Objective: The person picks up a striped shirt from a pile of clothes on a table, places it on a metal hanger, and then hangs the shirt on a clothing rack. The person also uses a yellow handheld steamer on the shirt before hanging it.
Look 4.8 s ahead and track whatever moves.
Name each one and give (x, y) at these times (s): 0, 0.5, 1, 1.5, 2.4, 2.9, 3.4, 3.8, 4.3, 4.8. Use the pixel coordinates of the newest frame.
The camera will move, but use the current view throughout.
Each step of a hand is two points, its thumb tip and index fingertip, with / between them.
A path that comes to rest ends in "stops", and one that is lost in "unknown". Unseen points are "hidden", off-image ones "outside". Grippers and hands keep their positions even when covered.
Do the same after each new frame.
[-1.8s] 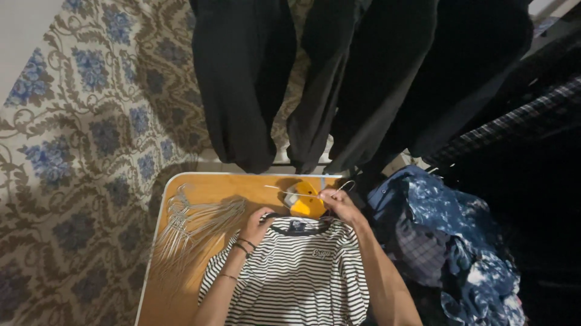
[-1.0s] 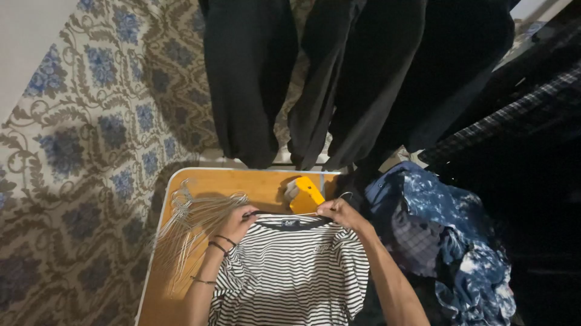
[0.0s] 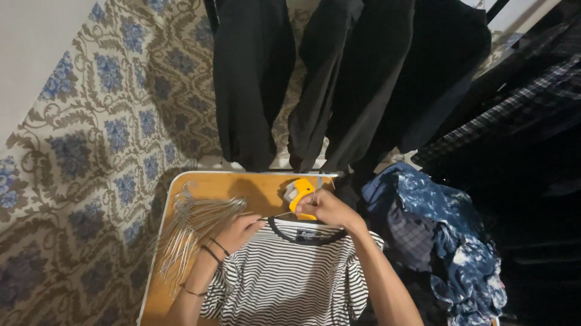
black and white striped T-shirt: (290, 275) (289, 271) (282, 286) (277, 289) (280, 285) (285, 288) stops
metal wire hanger: (304, 207) (293, 197) (280, 220) (277, 231) (275, 224) stops
yellow handheld label gun: (300, 195) (300, 195) (300, 195) (300, 195) (300, 195) (302, 200) (303, 200) (296, 200) (297, 196) (313, 225)
left hand: (264, 224)/(263, 218) (254, 219)/(252, 217) (245, 245)/(246, 249) (248, 248)/(244, 251) (246, 244)/(245, 242) (246, 251)/(243, 247) (251, 255)/(243, 244) (257, 262)/(246, 244) (258, 264)/(245, 245) (261, 218)/(273, 212)
right hand: (297, 209)/(295, 212) (316, 217)/(318, 211) (315, 245)/(319, 244) (306, 248)/(310, 246) (306, 241)/(314, 231) (312, 231)/(321, 216) (311, 230)/(322, 217) (297, 229)/(315, 214) (300, 223)/(300, 220) (322, 270)/(314, 259)

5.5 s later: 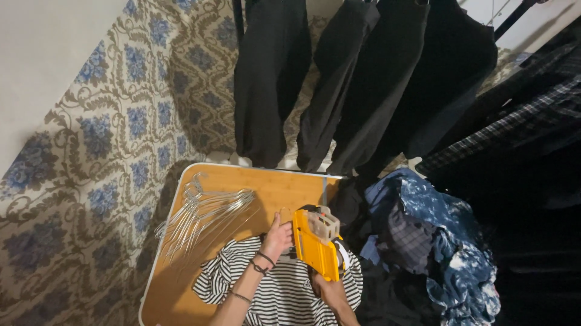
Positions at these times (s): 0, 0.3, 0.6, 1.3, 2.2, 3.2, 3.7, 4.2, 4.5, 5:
yellow handheld label gun: (317, 240) (318, 243) (320, 245) (321, 250) (324, 258) (330, 262) (347, 204) (342, 182) (317, 196) (311, 191)
small white sticker label: hidden hidden hidden hidden hidden (290, 228) (257, 243) (249, 245) (255, 247) (256, 247)
left hand: (277, 213)/(301, 221) (276, 213)/(301, 220) (281, 215)/(304, 220) (284, 225)/(301, 225) (295, 245)/(300, 229) (295, 250)/(294, 226) (262, 254)/(258, 242) (250, 254)/(252, 242) (257, 253)/(258, 247) (256, 252)/(257, 248)
right hand: (316, 276)/(316, 277) (316, 279)/(315, 278) (318, 282)/(319, 276) (315, 286)/(313, 277) (325, 291)/(330, 274) (334, 295)/(341, 276) (350, 236)/(355, 235) (355, 212)/(360, 200) (323, 219)/(335, 208) (312, 219)/(325, 208)

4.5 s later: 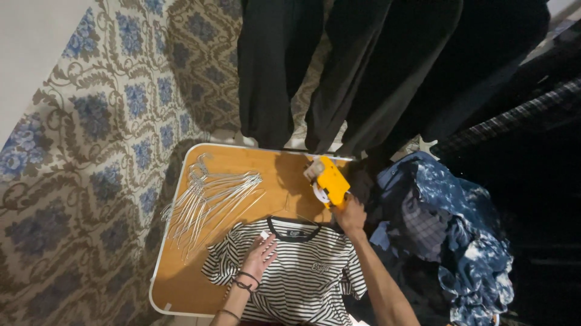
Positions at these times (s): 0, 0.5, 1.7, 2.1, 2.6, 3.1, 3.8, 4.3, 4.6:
small white sticker label: (264, 235) (264, 234) (266, 231) (273, 221) (285, 221) (290, 225) (300, 229) (295, 233) (294, 235)
left hand: (266, 241)/(266, 234) (264, 239)/(265, 234) (264, 237)/(267, 230) (267, 229)/(275, 222) (273, 226)/(290, 222) (288, 235)/(290, 226) (283, 228)/(274, 212) (283, 233)/(279, 223) (285, 229)/(282, 222)
right hand: (333, 206)/(346, 194) (321, 204)/(334, 193) (316, 199)/(328, 195) (297, 204)/(299, 194) (291, 222)/(287, 226) (296, 225)/(293, 228) (301, 231)/(304, 230) (297, 235)/(298, 234) (296, 237)/(297, 237)

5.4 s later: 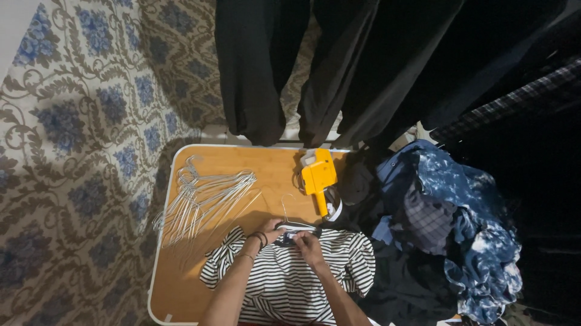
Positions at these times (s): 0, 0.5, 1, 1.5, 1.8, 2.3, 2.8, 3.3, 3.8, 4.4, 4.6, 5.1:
metal wire hanger: (287, 220) (287, 221) (288, 222) (288, 220) (288, 221) (287, 222) (290, 220) (291, 222) (293, 225) (289, 219) (289, 226) (301, 229)
small white sticker label: (292, 236) (295, 236) (294, 236) (293, 235) (294, 237) hidden hidden hidden hidden hidden hidden outside
right hand: (294, 236)/(295, 239) (295, 235)/(296, 237) (294, 233)/(299, 234) (299, 231)/(298, 234) (294, 236)/(296, 234) (290, 236)/(297, 236) (296, 232)/(297, 234) (295, 232)/(296, 231) (295, 230)/(297, 232) (304, 228)/(305, 228) (311, 224)/(318, 215) (325, 218)/(323, 212)

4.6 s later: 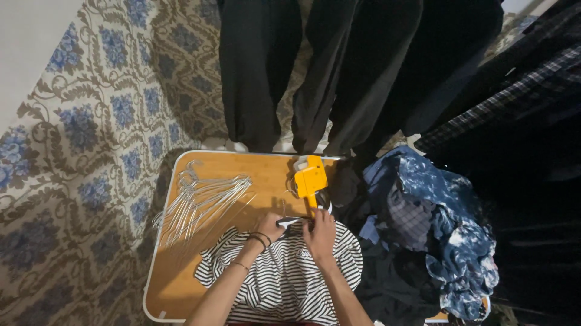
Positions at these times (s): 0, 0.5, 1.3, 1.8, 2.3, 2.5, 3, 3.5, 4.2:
black and white striped T-shirt: (283, 272) (284, 269) (284, 276) (281, 281) (284, 262) (286, 251) (298, 205) (308, 204) (323, 222)
metal wire hanger: (285, 215) (294, 209) (293, 206) (292, 222) (307, 173) (319, 152) (328, 95) (352, 98) (411, 92)
left hand: (282, 226)/(283, 221) (281, 226)/(278, 215) (240, 229)/(241, 221) (232, 248)/(231, 238) (221, 213)/(223, 201) (226, 194)/(228, 185) (251, 127)/(252, 126) (282, 133)/(281, 129) (371, 177)/(371, 156)
right hand: (306, 221)/(312, 212) (318, 212)/(317, 207) (319, 220)/(321, 206) (346, 231)/(342, 224) (365, 184)/(362, 177) (382, 164)/(378, 156) (379, 130)/(380, 127) (389, 131)/(399, 122) (380, 142)/(372, 140)

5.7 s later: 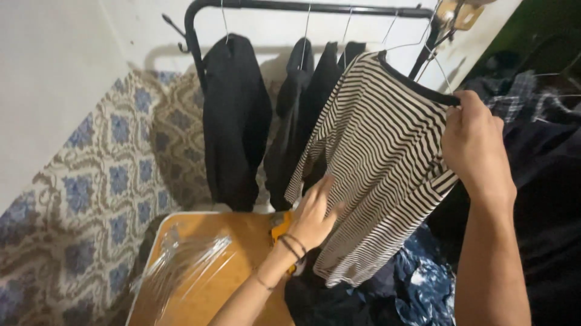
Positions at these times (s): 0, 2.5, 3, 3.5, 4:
black and white striped T-shirt: (377, 163) (407, 168) (398, 167) (383, 154) (366, 155)
metal wire hanger: (425, 45) (414, 57) (403, 52) (393, 35) (370, 51)
black garment on a hanger: (352, 56) (352, 56) (361, 120) (353, 114) (350, 103)
left hand: (344, 205)/(330, 177) (306, 238)/(310, 232) (362, 131)/(352, 110) (349, 115)/(338, 110) (344, 104)/(340, 115)
right hand: (456, 112)/(457, 98) (439, 98)/(441, 88) (416, 97)/(419, 84) (396, 84)/(401, 71) (373, 89)/(376, 80)

